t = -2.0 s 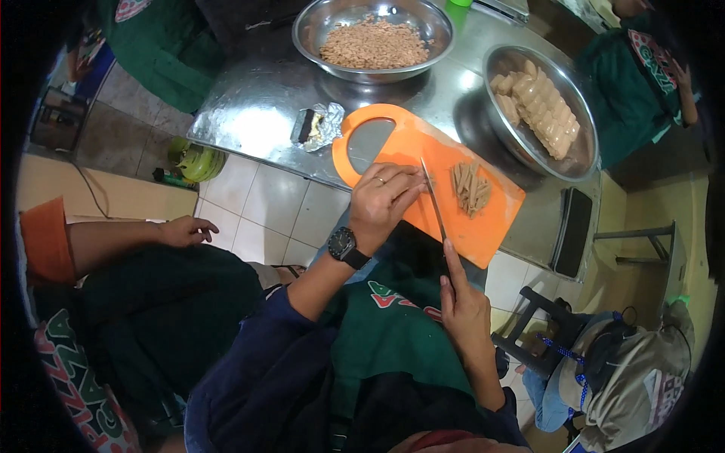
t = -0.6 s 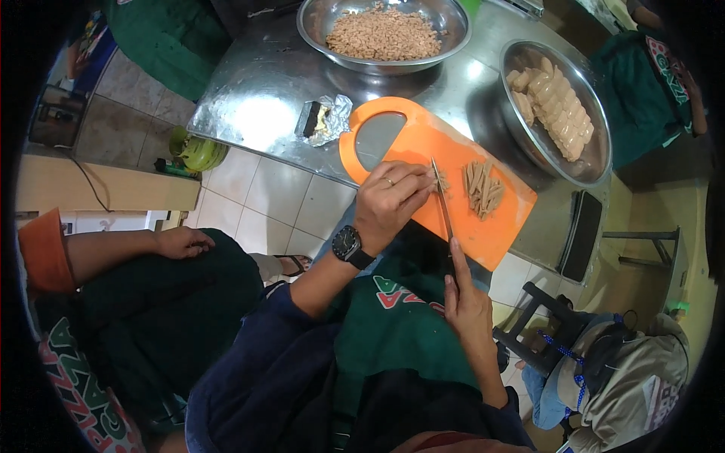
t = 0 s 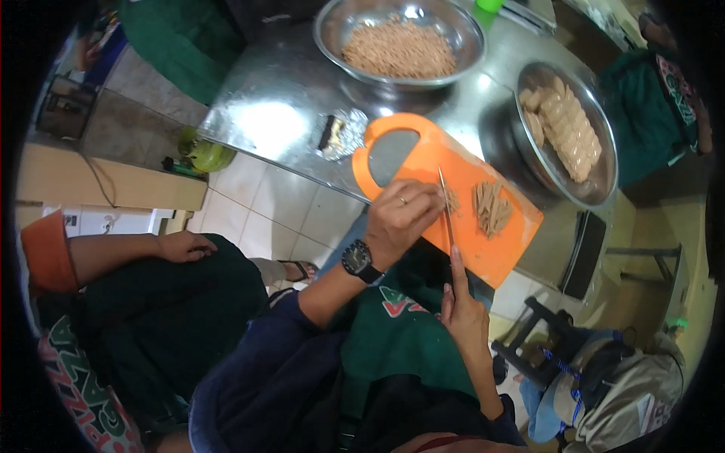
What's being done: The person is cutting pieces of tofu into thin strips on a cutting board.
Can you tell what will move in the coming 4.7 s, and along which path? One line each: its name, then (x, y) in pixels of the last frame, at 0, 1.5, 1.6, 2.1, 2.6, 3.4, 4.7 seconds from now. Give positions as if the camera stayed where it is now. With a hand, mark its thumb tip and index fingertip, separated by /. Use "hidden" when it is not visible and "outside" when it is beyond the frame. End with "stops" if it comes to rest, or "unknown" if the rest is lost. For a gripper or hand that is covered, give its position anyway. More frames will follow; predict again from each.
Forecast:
black-handled kitchen knife: (450, 226) (452, 225) (457, 228) (467, 222) (460, 226) (444, 232) (439, 223)
left hand: (438, 206)/(437, 199) (441, 205)/(441, 194) (443, 206)/(443, 194) (447, 204)/(444, 192) (445, 212)/(442, 202) (427, 206)/(427, 198) (423, 207)/(424, 199)
right hand: (444, 289)/(457, 249) (447, 281)/(460, 243) (451, 285)/(465, 249) (468, 271)/(477, 240) (461, 280)/(471, 247) (447, 291)/(457, 253) (438, 285)/(450, 244)

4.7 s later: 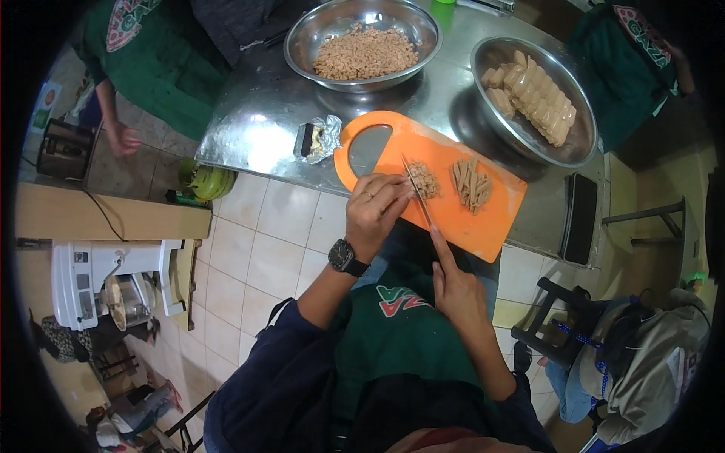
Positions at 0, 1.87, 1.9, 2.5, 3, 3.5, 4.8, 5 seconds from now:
bunch of tofu pieces: (419, 180) (427, 166) (427, 167) (424, 164) (425, 169) (424, 166) (427, 169) (430, 170)
left hand: (406, 196)/(405, 188) (412, 180)/(410, 174) (413, 181)/(411, 174) (406, 178)/(405, 170) (412, 184)/(409, 178) (408, 180)/(406, 172) (412, 184)/(409, 178) (413, 185)/(411, 177)
right hand: (435, 269)/(438, 226) (448, 262)/(447, 219) (445, 259)/(444, 216) (445, 256)/(447, 213) (444, 260)/(447, 218) (444, 253)/(444, 213) stops

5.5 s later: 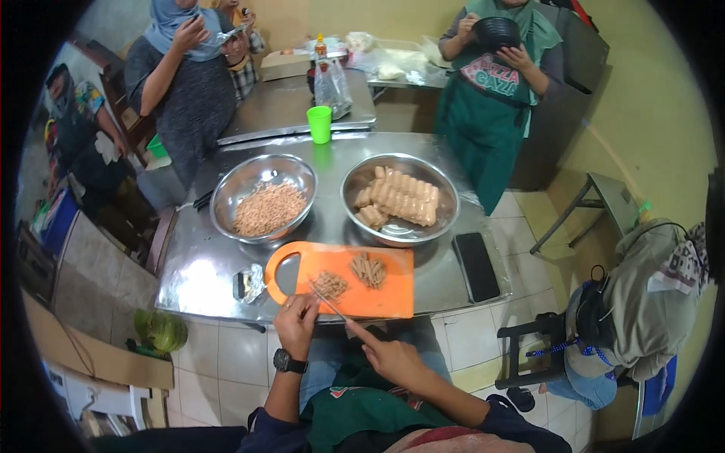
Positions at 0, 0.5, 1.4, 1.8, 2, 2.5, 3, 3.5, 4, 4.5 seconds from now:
black-handled kitchen knife: (338, 313) (340, 312) (329, 307) (332, 308) (331, 312) (336, 309) (347, 309) (355, 300) (387, 275) (408, 261)
left hand: (316, 303)/(313, 300) (320, 300)/(316, 296) (321, 303)/(317, 300) (318, 301)/(315, 300) (318, 304)/(314, 302) (315, 303)/(311, 302) (322, 295)/(315, 288) (322, 292)/(312, 283) (255, 224)/(272, 231) (282, 221)/(287, 214)
right hand: (364, 352)/(351, 320) (373, 352)/(360, 320) (370, 353)/(355, 320) (371, 348)/(356, 316) (372, 353)/(356, 321) (375, 349)/(358, 318) (383, 350)/(370, 318) (386, 343)/(374, 312) (414, 323)/(406, 291) (433, 285)/(420, 263)

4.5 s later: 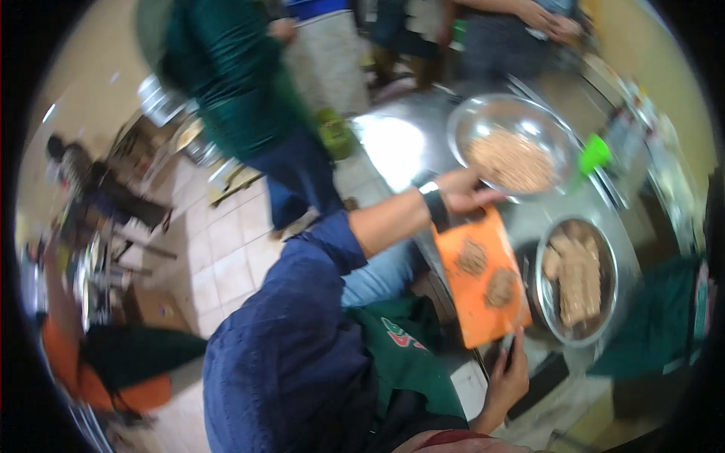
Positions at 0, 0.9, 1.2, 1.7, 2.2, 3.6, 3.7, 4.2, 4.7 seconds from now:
black-handled kitchen knife: (518, 317) (538, 310) (505, 319) stops
steel bowl of diced tofu: (510, 147) (369, 277) (385, 286) (391, 294) (389, 291) (392, 296) stops
bunch of tofu pieces: (471, 258) (471, 258) (471, 258) (459, 250) (408, 270) hidden hidden hidden hidden
left hand: (491, 173)/(500, 173) (323, 298)/(332, 291) (336, 301)/(345, 292) (348, 304)/(362, 303) (349, 303)/(362, 303) (346, 304)/(359, 294) stops
right hand: (503, 352)/(521, 329) (528, 336)/(548, 316) (508, 311)/(519, 289) (448, 247)/(467, 230) (413, 294)/(421, 281) (441, 280)/(448, 252) (450, 259)/(455, 233) (439, 308)/(451, 282) (437, 328)/(450, 306)

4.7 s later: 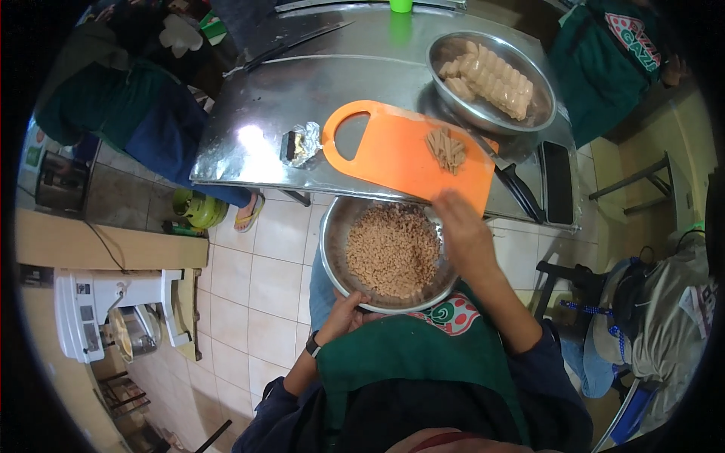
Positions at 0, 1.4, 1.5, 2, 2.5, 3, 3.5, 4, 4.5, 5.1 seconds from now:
black-handled kitchen knife: (494, 160) (494, 160) (494, 160) (493, 157) (499, 177) (492, 179) (499, 174) (502, 176) (436, 197) (419, 206)
steel bowl of diced tofu: (391, 248) (367, 52) stops
bunch of tofu strips: (445, 149) (445, 149) (445, 149) (452, 155) (440, 163) (441, 162) (439, 159) (432, 163) stops
left hand: (365, 295)/(358, 277) (346, 79)/(346, 81) (358, 98)/(348, 94) (466, 163)/(451, 127) (440, 177)/(447, 154) (455, 172)/(452, 160) (460, 166)/(454, 156) (444, 152)/(444, 139) (391, 169)/(385, 162) (395, 176)/(389, 173)
right hand: (448, 226)/(437, 200) (515, 232)/(506, 213) (523, 220)/(519, 197) (519, 205)/(512, 175) (513, 233)/(511, 199) (508, 234)/(506, 203) (513, 231)/(511, 200) (513, 234)/(513, 201) (456, 258)/(456, 215) (440, 266)/(439, 221)

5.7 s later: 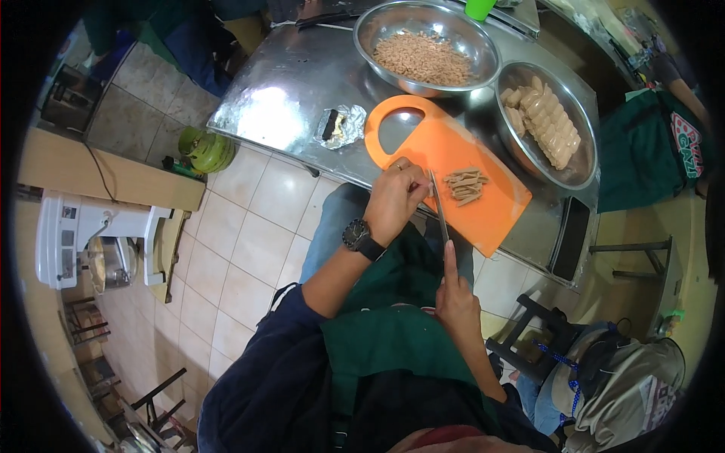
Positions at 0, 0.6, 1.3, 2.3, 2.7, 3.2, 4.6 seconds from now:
black-handled kitchen knife: (442, 223) (490, 188) (522, 188) (514, 215) (495, 224) (493, 221) (487, 220)
left hand: (426, 188)/(421, 185) (443, 171)/(436, 154) (425, 181)/(423, 172) (456, 203)/(469, 168) (457, 195)/(470, 170) (457, 198)/(470, 170) (456, 194)/(460, 182)
right hand: (443, 283)/(451, 240) (495, 236)/(498, 202) (516, 245)/(531, 206) (511, 267)/(525, 229) (493, 270)/(505, 235) (485, 271)/(499, 236) (481, 269)/(497, 232)

